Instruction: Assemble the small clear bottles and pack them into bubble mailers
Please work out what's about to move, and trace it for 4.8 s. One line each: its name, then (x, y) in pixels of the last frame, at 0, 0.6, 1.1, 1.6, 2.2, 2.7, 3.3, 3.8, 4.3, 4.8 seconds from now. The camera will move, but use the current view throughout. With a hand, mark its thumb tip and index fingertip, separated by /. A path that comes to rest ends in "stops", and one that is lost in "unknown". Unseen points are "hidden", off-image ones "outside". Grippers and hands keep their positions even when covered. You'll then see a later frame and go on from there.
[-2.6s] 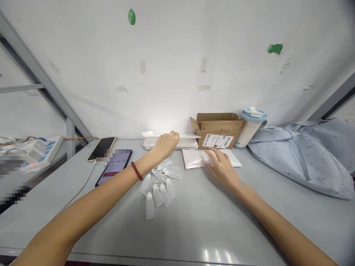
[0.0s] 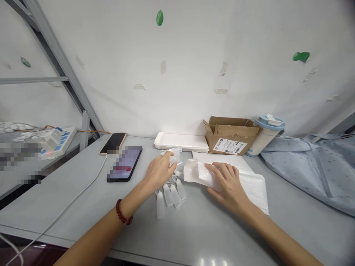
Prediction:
small clear bottle: hidden (172, 160) (184, 161) (189, 171) hidden hidden hidden hidden hidden hidden
small clear bottle: hidden hidden hidden hidden hidden (172, 161) (184, 159) (188, 164) hidden hidden
left hand: (174, 163)/(174, 156) (173, 161)/(172, 156) (182, 162)/(180, 160) (187, 171)/(188, 172) (168, 163)/(173, 159) (168, 165)/(172, 159) (181, 158)/(178, 154) (184, 163)/(182, 158) (195, 177)/(198, 177) (195, 182)/(192, 181)
right hand: (212, 183)/(206, 167) (211, 184)/(205, 168) (211, 183)/(207, 166) (212, 182)/(208, 167) (212, 182)/(207, 168) (213, 181)/(208, 167) (213, 181)/(209, 166) (213, 181)/(209, 165) (211, 185)/(205, 167) (211, 191)/(202, 176)

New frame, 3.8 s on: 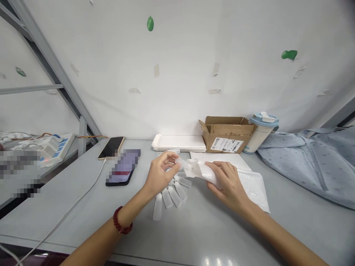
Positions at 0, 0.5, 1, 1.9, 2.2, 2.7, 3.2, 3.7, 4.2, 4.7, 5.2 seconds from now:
white bubble mailer: (227, 182) (224, 183) (219, 186) (221, 177) (223, 177) (225, 180) (225, 180) (222, 179) (215, 184) (214, 182) (213, 180)
small clear bottle: hidden hidden hidden (172, 158) (170, 157) (186, 167) hidden hidden hidden hidden hidden
left hand: (180, 163)/(178, 159) (192, 176)/(194, 177) (192, 181)/(189, 180) (169, 163)/(176, 152) (171, 158)/(176, 152) (188, 169)/(188, 162) (187, 167)/(186, 165) (191, 173)/(190, 173) (196, 185)/(187, 182) (192, 173)/(188, 179) (189, 166)/(188, 180)
right hand: (210, 179)/(205, 164) (208, 183)/(201, 167) (208, 190)/(198, 175) (214, 178)/(206, 163) (215, 178)/(207, 162) (213, 178)/(207, 162) (213, 178)/(207, 165) (215, 181)/(206, 166) (211, 185)/(197, 174) (213, 185)/(199, 168) (218, 183)/(200, 171)

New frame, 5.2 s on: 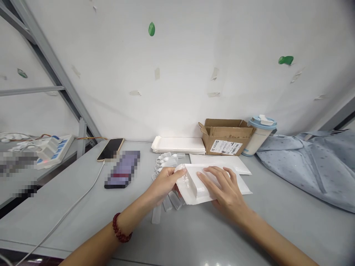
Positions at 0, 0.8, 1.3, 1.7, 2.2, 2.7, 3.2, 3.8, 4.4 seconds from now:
white bubble mailer: (213, 183) (216, 189) (213, 188) (218, 187) (235, 182) (242, 183) (227, 163) (223, 162) (223, 162)
left hand: (189, 169)/(188, 183) (197, 190)/(195, 194) (198, 189)/(197, 190) (200, 189)/(196, 201) (196, 188)/(204, 181) (198, 183)/(202, 188) (196, 162)/(197, 161) (178, 148)/(179, 151) (174, 147)/(175, 149)
right hand: (218, 186)/(199, 174) (204, 197)/(193, 189) (208, 190)/(196, 181) (209, 190)/(198, 183) (219, 189)/(211, 196) (214, 193)/(210, 189) (218, 170)/(210, 162) (225, 169)/(208, 160) (212, 171)/(207, 161)

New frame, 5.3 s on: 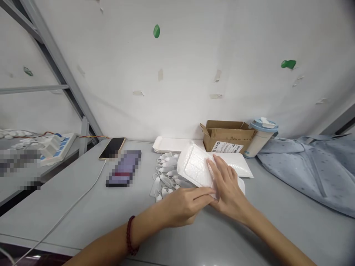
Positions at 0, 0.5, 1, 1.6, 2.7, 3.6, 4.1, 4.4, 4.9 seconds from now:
white bubble mailer: (210, 172) (211, 172) (220, 190) (223, 187) (228, 187) stops
left hand: (197, 202)/(215, 202) (179, 163)/(180, 154) unknown
right hand: (205, 190)/(208, 161) (210, 186)/(211, 159) (205, 199)/(198, 172) (211, 187)/(203, 170) (213, 183)/(205, 169) (211, 185)/(203, 171) (211, 184)/(205, 169) stops

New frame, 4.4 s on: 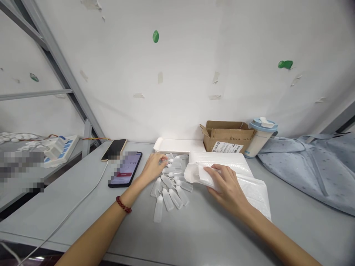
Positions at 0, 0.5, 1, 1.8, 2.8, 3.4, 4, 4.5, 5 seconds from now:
white bubble mailer: (229, 189) (228, 188) (226, 191) (227, 187) (228, 188) (229, 192) (225, 194) (222, 194) (219, 196)
small clear bottle: (167, 157) (170, 155) (190, 178) hidden hidden hidden hidden hidden hidden
small clear bottle: hidden hidden hidden (172, 163) (190, 172) hidden hidden hidden hidden
left hand: (167, 161)/(167, 160) (164, 154)/(165, 156) (191, 178)/(194, 185) (175, 162)/(178, 158) (183, 170)/(188, 172) (189, 181)/(201, 179) (194, 187)/(187, 188) (192, 192)/(183, 192) (194, 192)/(182, 190)
right hand: (211, 183)/(204, 170) (212, 182)/(205, 168) (210, 189)/(200, 175) (211, 183)/(204, 170) (212, 182)/(205, 169) (212, 187)/(201, 175) (210, 194)/(199, 181) (208, 196)/(197, 183) (205, 203)/(191, 188)

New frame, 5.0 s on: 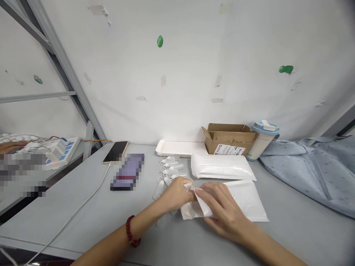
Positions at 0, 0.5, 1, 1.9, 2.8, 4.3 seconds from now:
white bubble mailer: (224, 200) (220, 187) (230, 188) (242, 206) (238, 200) (238, 200)
left hand: (199, 196)/(187, 193) (196, 180)/(195, 182) (191, 179)/(199, 179) (204, 203)/(199, 178) (165, 158)/(169, 155) (164, 153)/(168, 148)
right hand: (210, 207)/(196, 191) (215, 193)/(199, 182) (217, 192)/(202, 186) (210, 183)/(209, 188) (208, 181)/(205, 184) (211, 183)/(207, 184)

